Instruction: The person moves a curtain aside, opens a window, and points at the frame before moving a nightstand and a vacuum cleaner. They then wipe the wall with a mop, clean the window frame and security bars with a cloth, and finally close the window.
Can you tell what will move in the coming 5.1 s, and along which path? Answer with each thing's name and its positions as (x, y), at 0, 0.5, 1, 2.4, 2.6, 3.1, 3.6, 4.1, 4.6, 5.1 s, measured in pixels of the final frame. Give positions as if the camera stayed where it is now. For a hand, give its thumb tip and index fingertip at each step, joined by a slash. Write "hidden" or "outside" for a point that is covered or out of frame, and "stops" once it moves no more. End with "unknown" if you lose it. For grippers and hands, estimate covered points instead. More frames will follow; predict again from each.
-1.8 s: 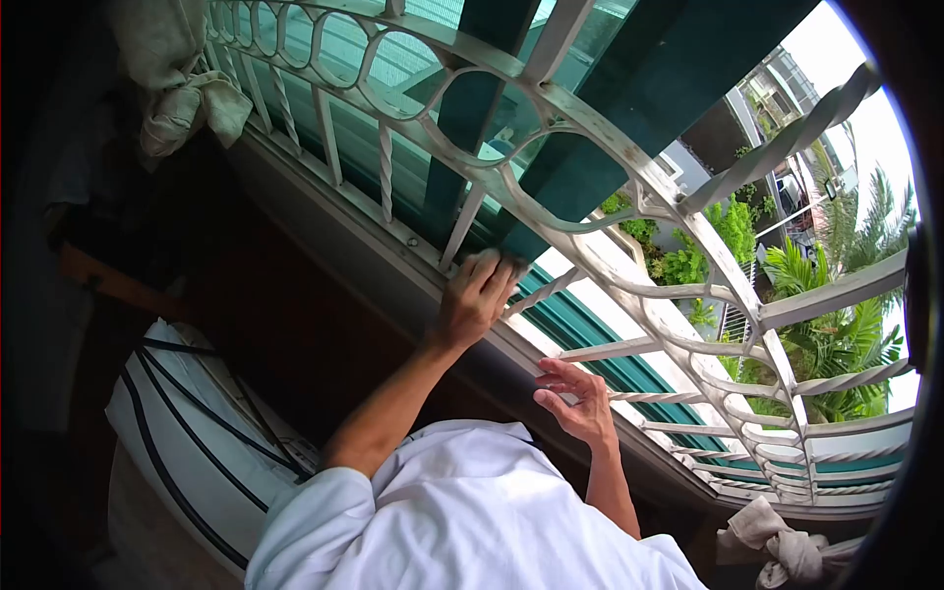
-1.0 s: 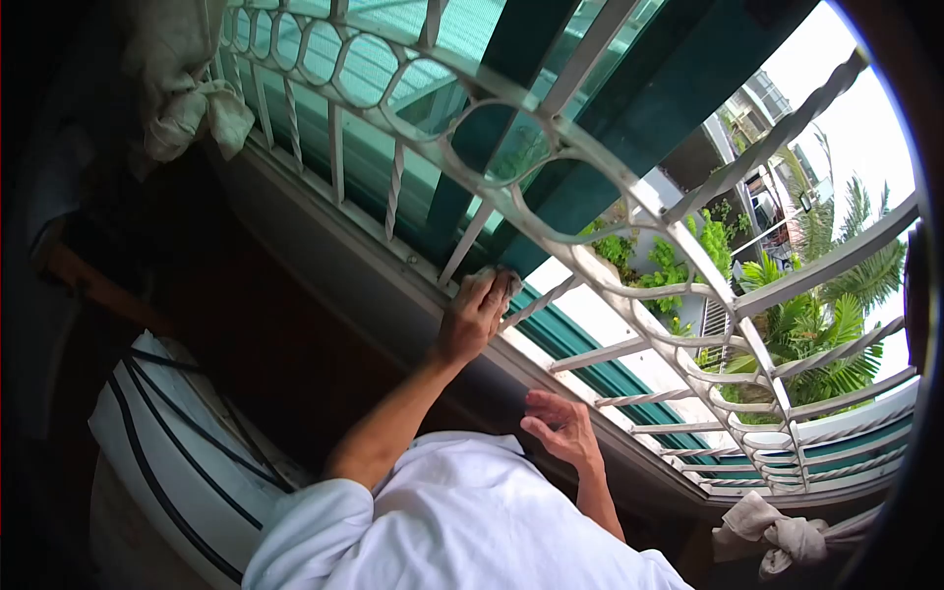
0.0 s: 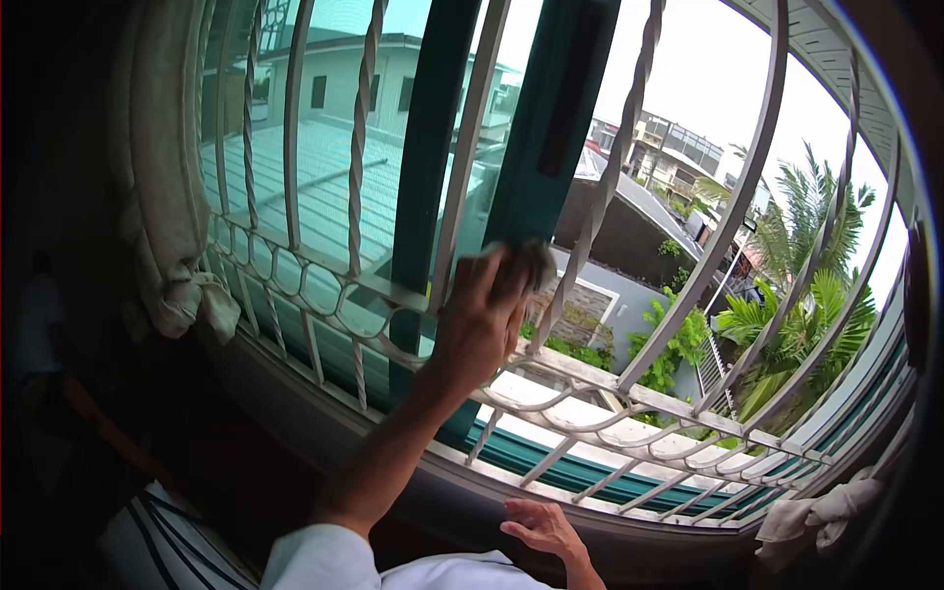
small gray cleaning cloth: (531, 263) outside outside (482, 378) (462, 412) (534, 226) (597, 86) outside (555, 184) (476, 417)
left hand: (522, 275)/(534, 236) outside outside (479, 413)/(491, 390) (455, 430)/(468, 417) (510, 282)/(529, 246) (576, 125)/(599, 72) outside (530, 154)/(548, 130) (420, 408)/(428, 381)
right hand: (503, 524)/(510, 504) (509, 525)/(512, 506) (497, 521)/(498, 501) (514, 553)/(520, 534) (509, 545)/(516, 526) (578, 338)/(602, 274) (610, 181)/(574, 156) (604, 186)/(586, 169) (617, 281)/(666, 222) (522, 396)/(519, 382)

